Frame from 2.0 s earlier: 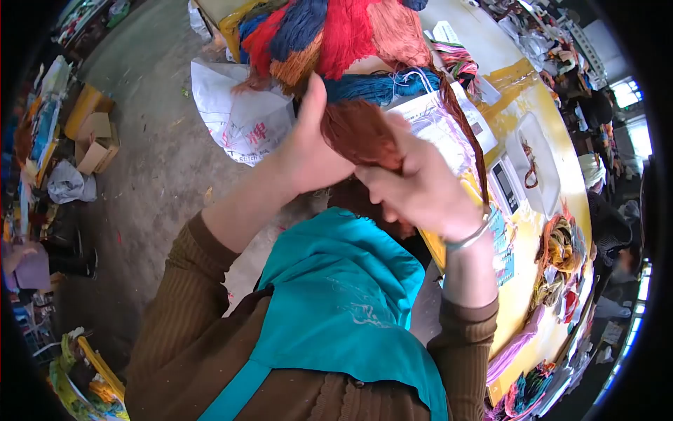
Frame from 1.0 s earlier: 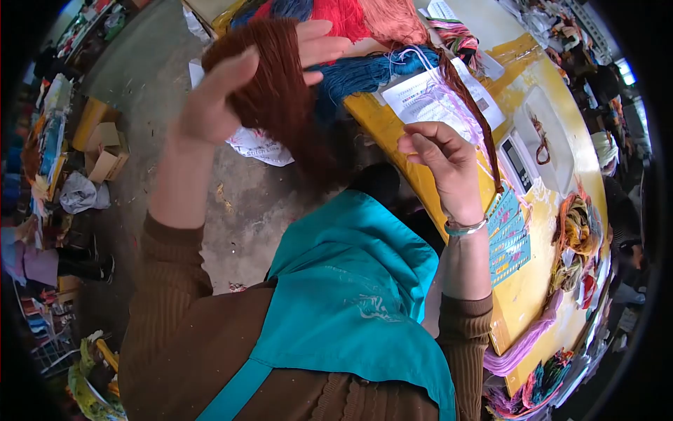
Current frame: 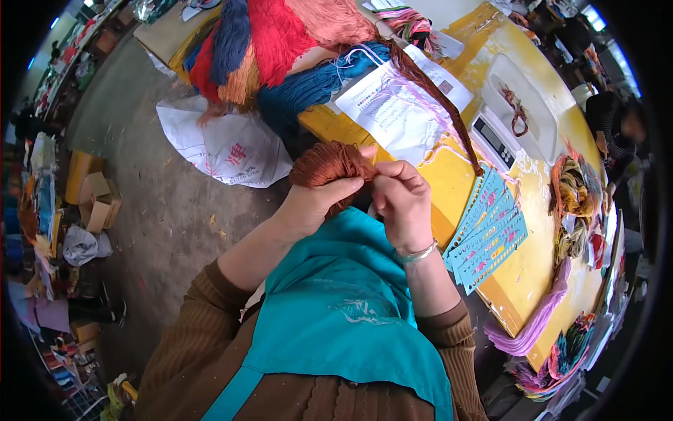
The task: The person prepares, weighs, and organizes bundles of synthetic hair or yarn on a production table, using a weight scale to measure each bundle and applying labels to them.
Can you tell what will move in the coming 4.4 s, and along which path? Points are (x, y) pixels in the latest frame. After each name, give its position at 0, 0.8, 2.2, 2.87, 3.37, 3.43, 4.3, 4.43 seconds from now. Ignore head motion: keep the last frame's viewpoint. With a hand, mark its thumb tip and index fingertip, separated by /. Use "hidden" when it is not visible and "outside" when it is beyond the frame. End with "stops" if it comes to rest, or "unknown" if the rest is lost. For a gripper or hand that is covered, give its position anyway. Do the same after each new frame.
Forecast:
large brown thread skein: (330, 168) (287, 173) (261, 185) (279, 172) (261, 186) (253, 183) (204, 261) (201, 267)
thin bundle of brown threads: hidden hidden (322, 118) (335, 118) (353, 75) (421, 19) (574, 59) (578, 61)
left hand: (357, 181)/(370, 167) (244, 154)/(237, 168) (269, 174)/(291, 155) (295, 173)/(308, 157) (190, 165)/(190, 179) (184, 170)/(181, 181) unknown
right hand: (381, 179)/(381, 175) (376, 196)/(365, 204) (287, 182)/(286, 175) (335, 165)/(337, 160) (428, 45)/(397, 67) outside unknown

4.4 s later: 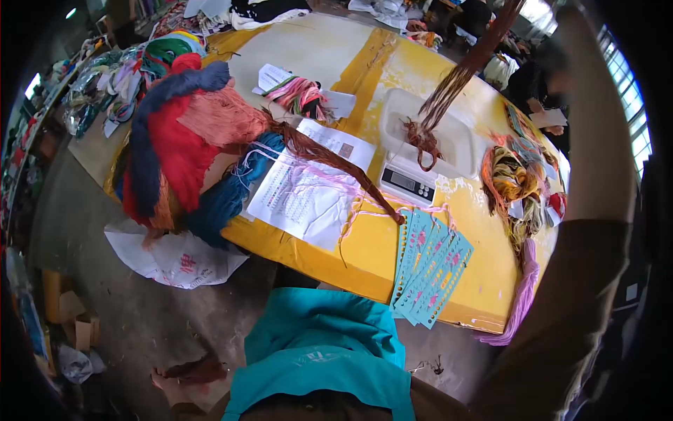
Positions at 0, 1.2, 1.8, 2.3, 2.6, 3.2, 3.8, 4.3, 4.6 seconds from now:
large brown thread skein: (191, 372) (227, 304) (316, 249) (363, 175) (284, 229) (163, 337) (179, 338) (167, 309) (152, 325)
thin bundle of brown threads: (468, 65) (431, 147) (433, 142) (443, 142) (499, 146) (495, 141) (241, 328) (317, 277) (330, 272)
left hand: (149, 367)/(156, 373) (168, 303)/(182, 281) (315, 213)/(326, 226) (401, 159)/(400, 165) (268, 169)/(282, 174) (122, 327)/(126, 329) (181, 315)/(189, 311) (105, 276)/(105, 269) (80, 293)/(79, 300)

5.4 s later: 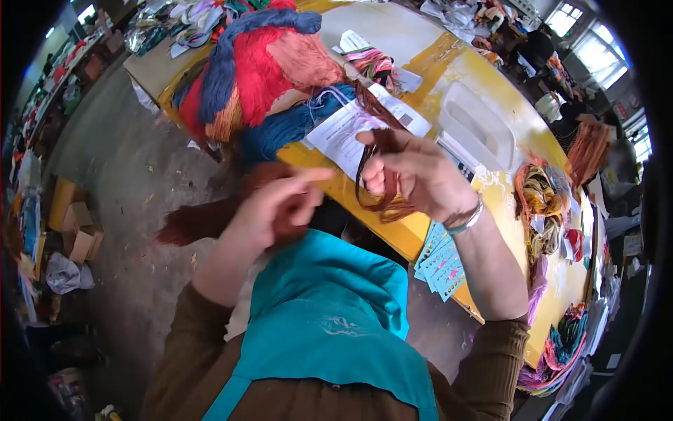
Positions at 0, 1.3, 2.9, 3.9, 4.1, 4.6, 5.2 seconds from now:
large brown thread skein: (252, 200) (343, 182) (184, 277) (303, 202) (323, 208) (376, 207) (404, 192)
thin bundle of brown threads: (384, 174) (423, 185) (515, 98) (486, 133) (486, 133) (487, 133) (482, 142)
left hand: (300, 181)/(329, 179) (383, 184)/(389, 187) (141, 250)/(145, 261) (248, 181)/(277, 161) (294, 187)/(302, 205) (371, 188)/(401, 187) (420, 170)/(436, 167)
right hand: (389, 156)/(365, 142) (397, 192)/(385, 192) (575, 16)/(575, 23) (498, 173)/(502, 159) (495, 172)/(500, 158) (485, 165)/(487, 153) (458, 175)/(455, 178)

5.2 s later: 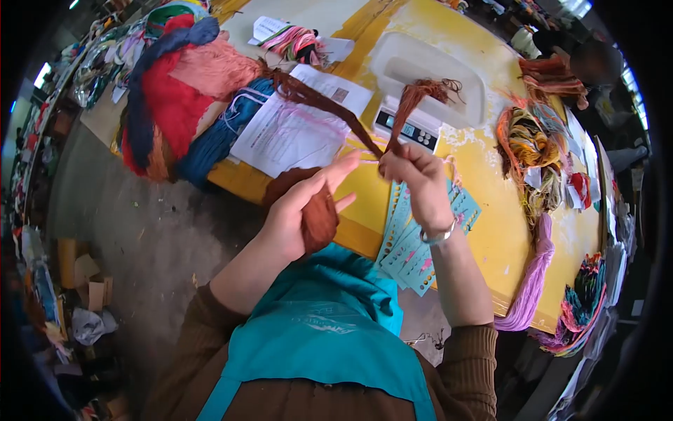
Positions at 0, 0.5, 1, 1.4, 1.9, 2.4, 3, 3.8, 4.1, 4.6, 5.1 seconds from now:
large brown thread skein: (307, 205) (314, 208) (313, 204) (315, 200) (315, 202) (266, 245) (177, 242) (375, 199) (373, 181) stops
thin bundle of brown threads: (412, 105) (401, 127) (402, 132) (405, 131) (406, 130) (503, 147) (581, 265) (505, 224) (494, 224) stops
teal punched thread card: (405, 226) (405, 226) (405, 226) (405, 226) (405, 226) (405, 226) (405, 226) (405, 226) (405, 226) (414, 216) (415, 222)
left hand: (318, 174)/(351, 157) (344, 182)/(373, 168) (360, 194)/(369, 174) (361, 193)/(367, 169) (352, 198)/(368, 175) (230, 182)/(222, 208) (84, 251)/(81, 179) (426, 199)/(424, 193) (420, 178)/(411, 186) (414, 171)/(412, 169) (412, 181)/(410, 173)
right hand: (388, 159)/(386, 162) (364, 200)/(358, 185) (375, 196)/(371, 188) (375, 198)/(372, 191) (381, 195)/(379, 193) (554, 191)/(541, 168) (641, 239)/(639, 232) (425, 211)/(423, 209) (421, 190)/(424, 180) (424, 170)/(423, 167) (424, 178)/(423, 176)

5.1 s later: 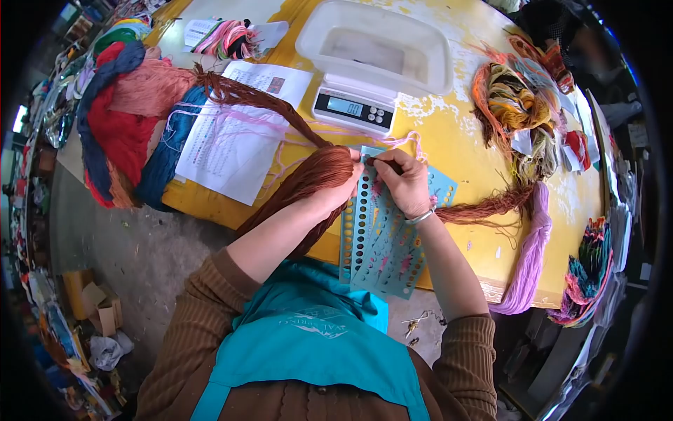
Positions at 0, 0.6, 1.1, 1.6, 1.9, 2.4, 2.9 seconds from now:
large brown thread skein: (318, 176) (321, 175) (318, 174) (286, 176) (286, 179) (305, 185) (325, 181)
thin bundle of brown threads: (468, 212) (467, 212) (467, 213) (460, 199) (456, 198) (455, 198) (464, 197)
left hand: (364, 171)/(362, 160) (363, 166)/(359, 164) (365, 167)/(366, 169) (323, 159)/(322, 152) (333, 156)/(332, 168) (356, 167)/(358, 187) (360, 177)/(359, 168)
right hand: (378, 165)/(378, 162) (371, 172)/(373, 166) (373, 170)/(376, 166) (368, 171)/(372, 164) (367, 170)/(372, 162) (359, 164)/(373, 159) (364, 169)/(373, 152)

